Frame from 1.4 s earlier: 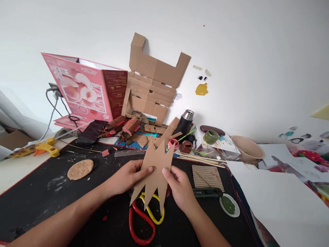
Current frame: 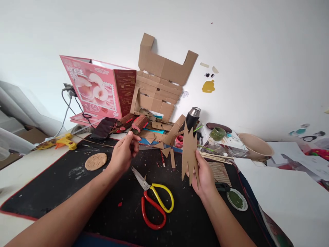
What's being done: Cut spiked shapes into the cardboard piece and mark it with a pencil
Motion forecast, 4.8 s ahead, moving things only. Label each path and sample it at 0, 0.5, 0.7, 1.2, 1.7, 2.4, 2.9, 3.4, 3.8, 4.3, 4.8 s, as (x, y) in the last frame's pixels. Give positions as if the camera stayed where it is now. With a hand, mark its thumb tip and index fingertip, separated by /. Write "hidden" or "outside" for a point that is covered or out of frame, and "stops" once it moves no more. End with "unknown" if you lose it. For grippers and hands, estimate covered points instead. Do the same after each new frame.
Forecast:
spiked cardboard cutout: (190, 154) (183, 153) (182, 153) (164, 165) (144, 171) (144, 176) (148, 179) stops
rectangular cardboard strip: (174, 130) (174, 130) (174, 130) (174, 130) (174, 130) (174, 130) (174, 130) (174, 130) (174, 124) (174, 117) (167, 137)
left hand: (137, 131)/(140, 141) (145, 135)/(145, 144) (148, 137)/(148, 146) (165, 155)/(160, 161) (149, 154)/(143, 160) (148, 162)/(131, 170) (148, 160)/(134, 171) (168, 135)/(164, 135) unknown
right hand: (194, 148)/(187, 152) (193, 149)/(186, 156) (192, 149)/(185, 158) (174, 160)/(174, 172) (176, 156)/(172, 169) (172, 159)/(170, 171) (167, 164)/(167, 175) (167, 166)/(167, 175) (163, 171)/(166, 180) (161, 174)/(167, 184) (172, 161)/(168, 171)

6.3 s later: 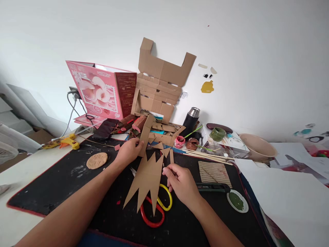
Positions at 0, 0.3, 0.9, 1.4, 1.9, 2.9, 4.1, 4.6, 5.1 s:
spiked cardboard cutout: (148, 178) (148, 178) (150, 180) (149, 184) stops
rectangular cardboard strip: (146, 134) (148, 134) (149, 137) (149, 136) (145, 133) (134, 118) (133, 129) (141, 136) (146, 138)
clear plastic ruler: hidden hidden hidden hidden hidden (163, 152) (161, 154) (172, 157) (176, 156)
left hand: (142, 141)/(140, 148) (143, 141)/(140, 147) (144, 142)/(141, 148) (144, 142)/(140, 149) (146, 138)/(141, 147) (138, 132)/(138, 137) (147, 137)/(147, 139) (154, 144)/(153, 144) (156, 145)/(155, 147)
right hand: (164, 168)/(163, 177) (162, 171)/(164, 180) (161, 172)/(163, 181) (161, 173)/(163, 182) (162, 171)/(163, 181) (175, 158)/(171, 162) (173, 158)/(168, 165) (181, 155)/(173, 160) (185, 151)/(182, 162)

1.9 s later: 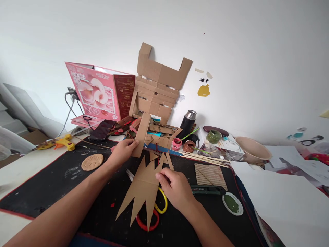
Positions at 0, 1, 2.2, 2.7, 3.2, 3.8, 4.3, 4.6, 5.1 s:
rectangular cardboard strip: (142, 134) (131, 119) (129, 130) (137, 138) (142, 139) (148, 144) (151, 145) stops
clear plastic ruler: hidden (160, 154) (158, 156) (168, 160) (172, 158) (168, 165) stops
left hand: (143, 140)/(138, 149) (134, 133)/(134, 139) (143, 139)/(143, 140) (150, 145)/(149, 146) (152, 147)/(152, 149) (152, 147)/(154, 149) (153, 150)/(152, 158) (152, 149)/(153, 157) (151, 153)/(151, 159)
right hand: (158, 173)/(159, 183) (171, 160)/(167, 164) (168, 160)/(164, 167) (176, 157)/(169, 162) (181, 153)/(178, 164) (172, 158)/(168, 168) stops

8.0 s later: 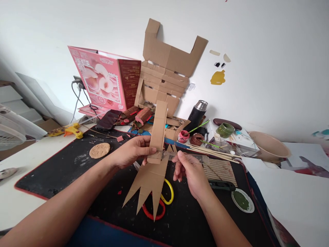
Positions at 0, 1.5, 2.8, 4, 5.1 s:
spiked cardboard cutout: (150, 180) (150, 180) (150, 180) (153, 184) (155, 187)
rectangular cardboard strip: (158, 132) (135, 114) (143, 118) (145, 120) (148, 122)
clear plastic ruler: (177, 157) (165, 123) (172, 131) (174, 134) (176, 137)
red pencil: hidden (157, 141) (176, 139) (174, 148) (170, 173)
left hand: (160, 150)/(164, 147) (146, 127)/(146, 127) (149, 132)/(152, 132) (152, 135)/(155, 134) (154, 138)/(156, 136)
right hand: (179, 150)/(173, 162) (167, 153)/(168, 162) (178, 138)/(181, 146) (178, 153)/(179, 153) (174, 183)/(166, 184)

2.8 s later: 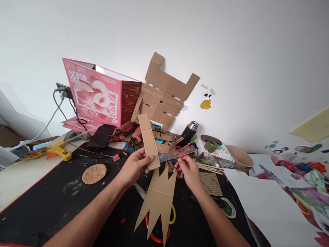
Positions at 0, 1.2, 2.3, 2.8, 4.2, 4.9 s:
spiked cardboard cutout: (160, 197) (160, 206) (159, 209) stops
rectangular cardboard strip: (149, 141) (150, 143) (152, 145) (153, 145) (156, 147) (155, 147)
clear plastic ruler: (176, 154) (177, 157) (179, 159) (179, 159) (179, 164) (178, 163)
red pencil: (179, 161) (180, 170) (179, 195) (181, 199) (183, 207) (190, 208)
left hand: (157, 156)/(156, 154) (159, 159)/(158, 155) (161, 161)/(159, 157) stops
right hand: (177, 157)/(178, 163) (180, 172)/(177, 170) (176, 201)/(168, 203) (179, 204)/(170, 207) (188, 213)/(180, 212) (188, 206)/(186, 205)

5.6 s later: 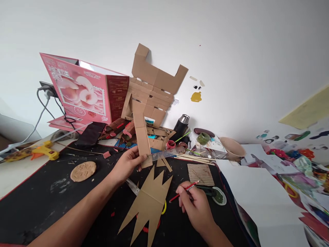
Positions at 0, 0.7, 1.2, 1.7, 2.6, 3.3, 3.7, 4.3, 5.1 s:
rectangular cardboard strip: (142, 140) (153, 148) (154, 149) stops
clear plastic ruler: (164, 154) (164, 170) (164, 172) stops
red pencil: (184, 191) (182, 176) (180, 177) (180, 176) hidden (178, 176) stops
left hand: (150, 155)/(149, 153) (156, 166)/(156, 162) (157, 168)/(156, 163) (158, 169)/(157, 164) stops
right hand: (178, 186)/(176, 196) (176, 166)/(168, 174) (172, 166)/(165, 174) (171, 165)/(165, 174) unknown

